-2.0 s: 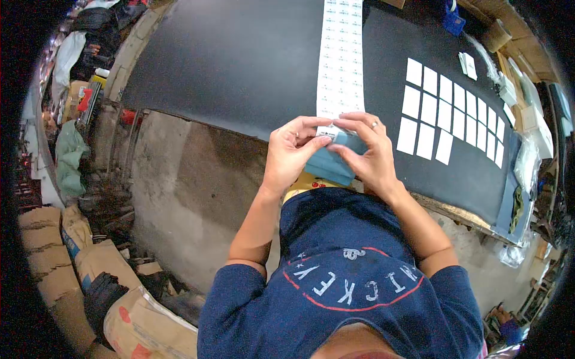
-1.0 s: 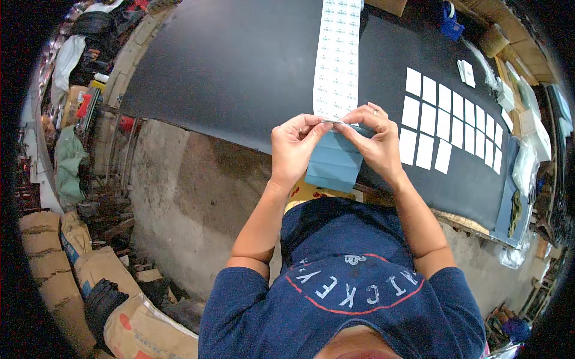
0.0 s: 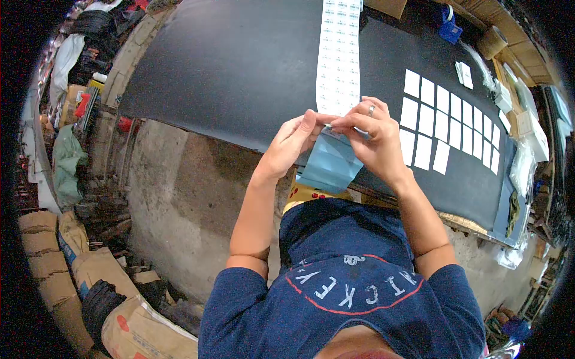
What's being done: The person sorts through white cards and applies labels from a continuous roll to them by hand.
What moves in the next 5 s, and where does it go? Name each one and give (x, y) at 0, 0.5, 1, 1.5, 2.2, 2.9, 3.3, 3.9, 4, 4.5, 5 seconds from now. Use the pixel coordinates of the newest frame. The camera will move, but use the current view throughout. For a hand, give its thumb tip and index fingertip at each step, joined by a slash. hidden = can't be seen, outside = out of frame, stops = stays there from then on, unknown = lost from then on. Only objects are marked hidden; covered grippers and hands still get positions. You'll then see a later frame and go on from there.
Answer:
label strip with blue backing: (338, 92) (330, 95) (332, 98) (336, 100) (335, 101) (336, 100) (335, 99) (330, 97) stops
white card: (407, 146) (407, 146) (407, 146) (407, 146) (407, 146) (407, 148) (408, 147) (376, 126) stops
small barcode label: (328, 128) (324, 137) (332, 168) (411, 150) (407, 151) (407, 148) (407, 147) (376, 127) stops
left hand: (322, 114)/(338, 120) (319, 108)/(332, 117) (325, 120)/(326, 115) (320, 129)/(322, 119) (320, 128)/(321, 119) (321, 128)/(322, 119) (319, 129)/(321, 119) (314, 124)/(314, 113) (315, 123)/(316, 111) (314, 122)/(315, 110) (318, 125)/(317, 110)
right hand: (345, 130)/(340, 127) (342, 147)/(331, 138) (348, 180)/(338, 172) (413, 148)/(414, 145) (408, 147)/(409, 144) (406, 147)/(407, 143) (407, 145)/(410, 142) (377, 124)/(380, 119) (376, 126)/(380, 119) (381, 147)/(378, 109) (375, 161)/(366, 129)

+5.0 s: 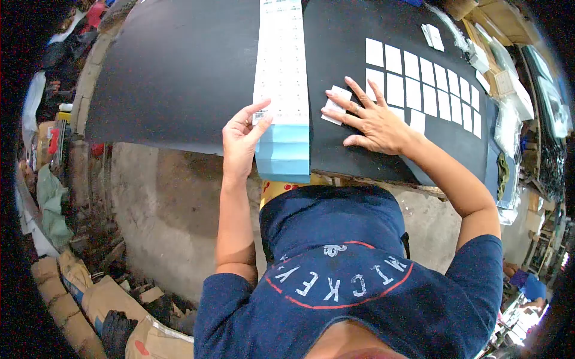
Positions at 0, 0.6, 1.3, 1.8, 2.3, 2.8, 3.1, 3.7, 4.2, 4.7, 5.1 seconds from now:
label strip with blue backing: (281, 88) (292, 86) (299, 85) (301, 85) (309, 85) (308, 83) (307, 83) (306, 84) (306, 84) (303, 85) (308, 87)
small barcode label: hidden (317, 126) (327, 122) (331, 119) (332, 116) (332, 113) (332, 112) (334, 117) (338, 118) stops
left hand: (271, 117)/(269, 100) (292, 134)/(283, 100) (309, 133)/(309, 112) (314, 128)/(313, 113) (314, 125)/(312, 112) (314, 125)/(314, 113) (314, 123)/(314, 110) (319, 125)/(319, 110) (323, 126)/(321, 104) (326, 133)/(324, 107) (327, 123)/(327, 108)
right hand: (342, 144)/(327, 111) (312, 133)/(312, 100) (323, 130)/(323, 114) (325, 128)/(328, 117) (325, 124)/(328, 118) (325, 122)/(328, 117) (327, 118)/(328, 115) (338, 126)/(335, 114) (349, 125)/(341, 117) (347, 125)/(343, 119) (341, 126)/(342, 123)

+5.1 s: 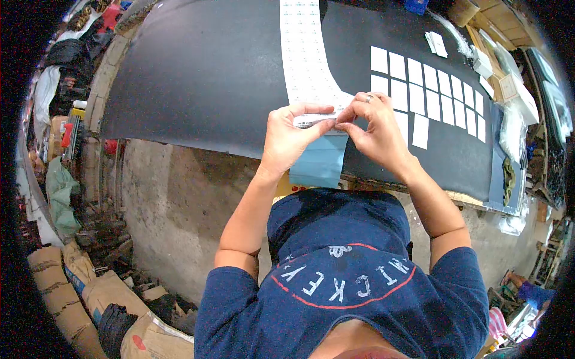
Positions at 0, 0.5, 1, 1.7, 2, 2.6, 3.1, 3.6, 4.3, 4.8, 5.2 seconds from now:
label strip with blue backing: (314, 90) (313, 91) (308, 92) (304, 86) (301, 83) (301, 84) (291, 87) (285, 93) (288, 90) (293, 82) (293, 82)
white card: (402, 127) (402, 127) (402, 127) (402, 127) (402, 127) (402, 129) (349, 107) (338, 107) (340, 108) stops
small barcode label: (341, 123) (340, 124) (343, 127) (408, 129) (404, 132) (401, 129) (349, 109) (341, 110) stops
left hand: (331, 123)/(332, 110) (331, 124)/(330, 111) (328, 143)/(326, 105) (307, 143)/(304, 112) (295, 136)/(291, 111) (296, 135)/(292, 110) (290, 129)/(288, 111) (289, 129)/(289, 112) (291, 130)/(290, 112) (287, 106)/(280, 88) (335, 101)/(334, 97)
right hand: (345, 126)/(345, 123) (346, 127)/(344, 125) (361, 129)/(345, 127) (409, 128)/(407, 122) (405, 132)/(404, 128) (400, 129)/(399, 126) (349, 107)/(348, 103) (341, 110)/(341, 104) stops

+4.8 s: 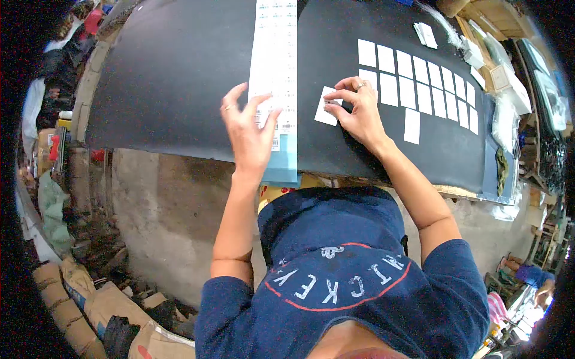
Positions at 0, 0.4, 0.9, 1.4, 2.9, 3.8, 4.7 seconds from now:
white card: (328, 106) (334, 107) (339, 106) (340, 106) (337, 107) (329, 103) (334, 105)
left hand: (272, 107)/(263, 89) (321, 98)/(321, 95) (319, 98)/(319, 95) (322, 100)/(319, 96) (326, 97)/(319, 81) (232, 128)/(225, 116) (258, 149)/(242, 127)
right hand: (329, 109)/(330, 99) (329, 108)/(330, 99) (329, 108)/(330, 99) (331, 108)/(329, 99) (330, 109)/(337, 75) (332, 134)/(323, 99) (332, 138)/(317, 112)

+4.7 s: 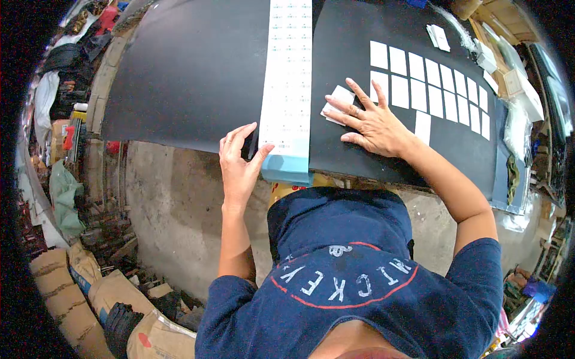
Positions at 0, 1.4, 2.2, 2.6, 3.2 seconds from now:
label strip with blue backing: (287, 92) (278, 99) (286, 90) (294, 88) (300, 84)
white card: (339, 105) (324, 105) stops
left hand: (269, 146)/(254, 125) (282, 156)/(255, 133) (298, 136)/(297, 111) (302, 128)/(300, 111) (303, 121)/(301, 112)
right hand: (342, 138)/(328, 112) (339, 138)/(329, 99) (310, 134)/(311, 108) (314, 127)/(315, 110) (317, 123)/(321, 111)

